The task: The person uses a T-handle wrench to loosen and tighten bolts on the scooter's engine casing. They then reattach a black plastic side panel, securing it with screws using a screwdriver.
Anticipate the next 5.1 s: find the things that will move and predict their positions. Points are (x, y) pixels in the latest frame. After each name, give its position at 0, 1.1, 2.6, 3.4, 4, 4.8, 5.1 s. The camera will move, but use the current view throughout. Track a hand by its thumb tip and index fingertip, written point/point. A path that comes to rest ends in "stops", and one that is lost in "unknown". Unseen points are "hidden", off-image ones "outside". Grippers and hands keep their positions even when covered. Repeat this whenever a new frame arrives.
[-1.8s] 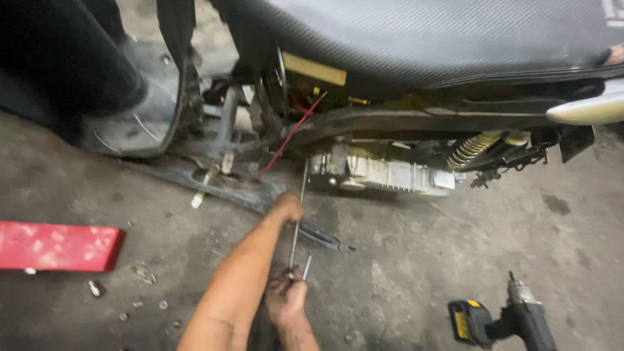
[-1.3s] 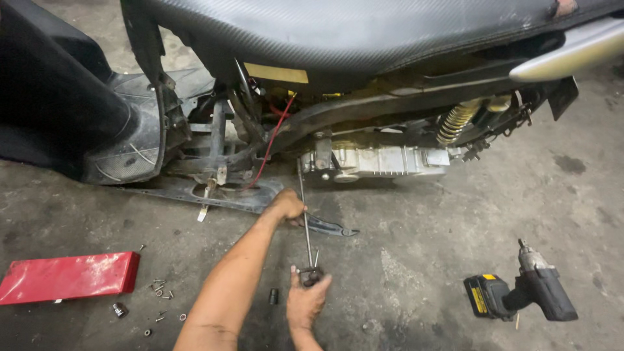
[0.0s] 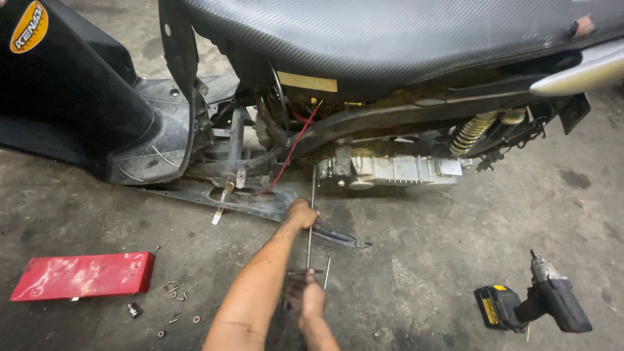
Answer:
right hand: (309, 271)/(295, 278) (316, 267)/(317, 284) (313, 273)/(303, 277) (317, 274)/(300, 273) (313, 276)/(300, 278) (309, 279)/(307, 274) (309, 277)/(308, 274)

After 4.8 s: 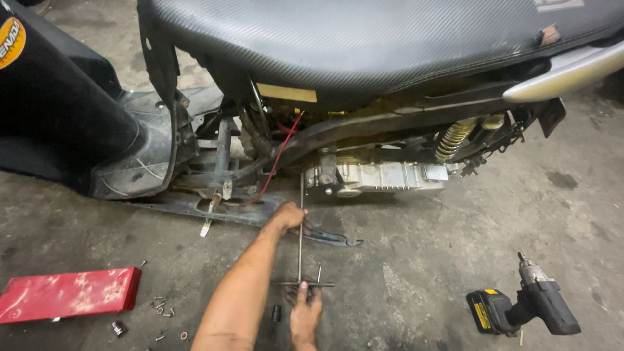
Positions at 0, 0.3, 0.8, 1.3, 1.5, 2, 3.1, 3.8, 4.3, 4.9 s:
right hand: (303, 285)/(301, 280) (303, 283)/(302, 280) (304, 281)/(294, 282) (306, 280)/(294, 287) (291, 282)/(300, 279) (298, 280)/(300, 282) (302, 279)/(296, 284) (295, 275)/(289, 280) (311, 256)/(301, 263) (310, 254)/(302, 261)

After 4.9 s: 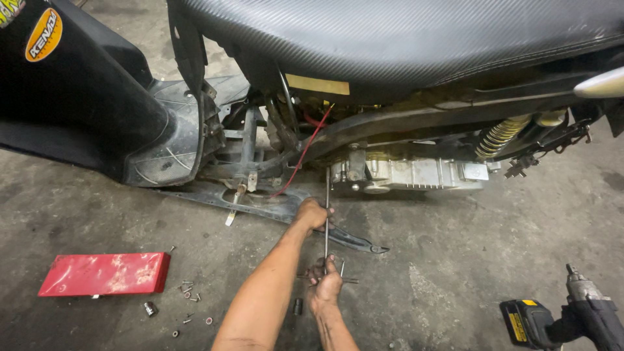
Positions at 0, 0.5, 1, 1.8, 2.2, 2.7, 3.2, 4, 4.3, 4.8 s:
long steel T-handle wrench: (327, 229) (327, 230) (324, 253) (261, 286) (270, 279) stops
left hand: (333, 209)/(330, 212) (333, 209)/(332, 212) (337, 205)/(322, 200) (175, 296)/(174, 289) (176, 292)/(175, 285) (172, 284)/(174, 276) (203, 263)/(203, 257) (372, 284)/(365, 254) (375, 310)/(356, 260) (371, 315)/(352, 266)
right hand: (331, 256)/(322, 263) (331, 255)/(321, 264) (334, 283)/(325, 293) (264, 315)/(268, 318) (376, 272)/(366, 251) (428, 279)/(430, 265) (417, 297)/(412, 280) (416, 203)/(418, 210) (384, 197)/(379, 193) (380, 190)/(369, 184)

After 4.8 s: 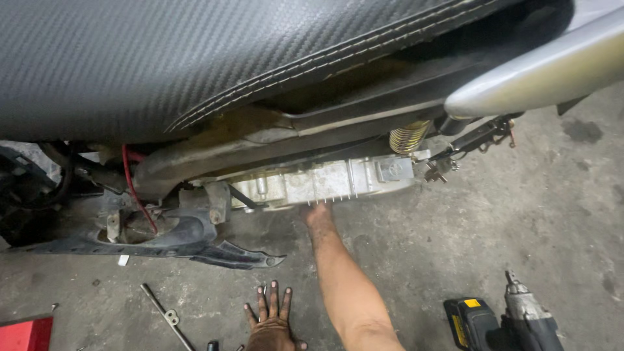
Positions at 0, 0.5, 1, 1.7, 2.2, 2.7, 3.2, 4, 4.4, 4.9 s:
shorter steel T-handle wrench: hidden hidden hidden hidden hidden hidden hidden outside outside (381, 300)
left hand: (304, 349)/(287, 288) (306, 346)/(287, 287) (306, 346)/(286, 288) (304, 346)/(285, 286) (304, 344)/(285, 285) (304, 343)/(285, 285) (306, 339)/(287, 281) (265, 298)/(263, 295) (286, 306)/(275, 291) (328, 219)/(326, 212)
right hand: (324, 183)/(313, 177) (328, 186)/(323, 180) (329, 191)/(327, 186) (332, 189)/(328, 183) (328, 187)/(317, 181) (330, 178)/(317, 173) (332, 184)/(319, 182) outside outside (390, 333)/(390, 316)

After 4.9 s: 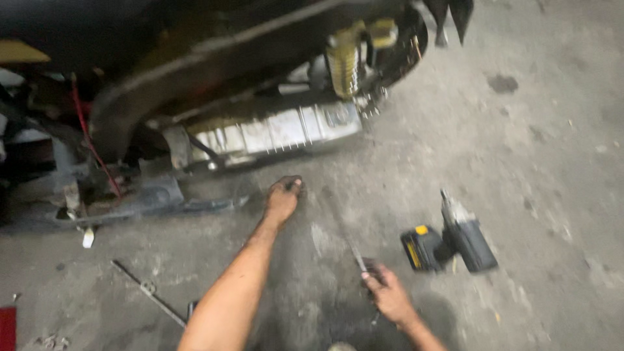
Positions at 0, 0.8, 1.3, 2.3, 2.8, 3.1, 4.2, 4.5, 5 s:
shorter steel T-handle wrench: (355, 252) (318, 209) (316, 207) (316, 211) (314, 209) (314, 208) stops
left hand: (298, 182)/(297, 179) (280, 170)/(284, 169) (283, 172)/(286, 169) (281, 170)/(284, 166) (286, 174)/(286, 168) (288, 173)/(287, 166) (291, 170)/(294, 164) (293, 174)/(295, 169) (291, 180)/(293, 175)
right hand: (365, 277)/(365, 265) (327, 231)/(325, 222) (325, 231)/(324, 222) (323, 233)/(323, 225) (320, 228)/(320, 219) (318, 223)/(319, 213) (314, 222)/(309, 215) (312, 222)/(309, 216) (316, 223)/(319, 211)

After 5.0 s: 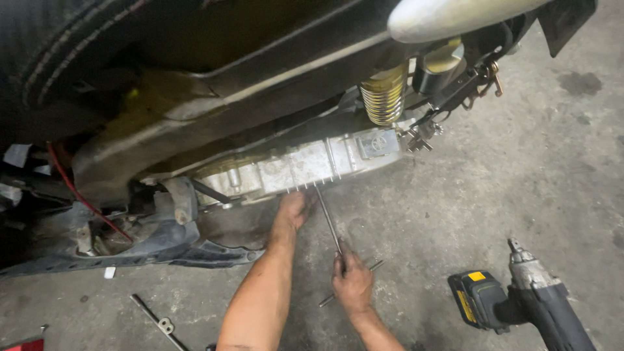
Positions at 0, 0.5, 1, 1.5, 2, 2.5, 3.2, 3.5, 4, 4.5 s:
shorter steel T-handle wrench: (333, 233) (316, 237) (327, 239) (324, 236) (318, 233) (322, 231) stops
left hand: (310, 195)/(312, 189) (305, 193)/(308, 183) (306, 188)/(308, 179) (325, 236)/(331, 234) (322, 233)/(324, 234) (326, 234)/(332, 239) (327, 237)/(326, 246) (329, 235)/(327, 242) (328, 232)/(325, 237) (329, 230)/(322, 237)
right hand: (337, 258)/(342, 242) (312, 279)/(328, 248) (325, 272)/(332, 252) (346, 270)/(304, 281) (319, 280)/(327, 281) (334, 285)/(346, 280) (326, 271)/(312, 271) (340, 290)/(342, 284) (324, 279)/(316, 278) (324, 280)/(334, 270)

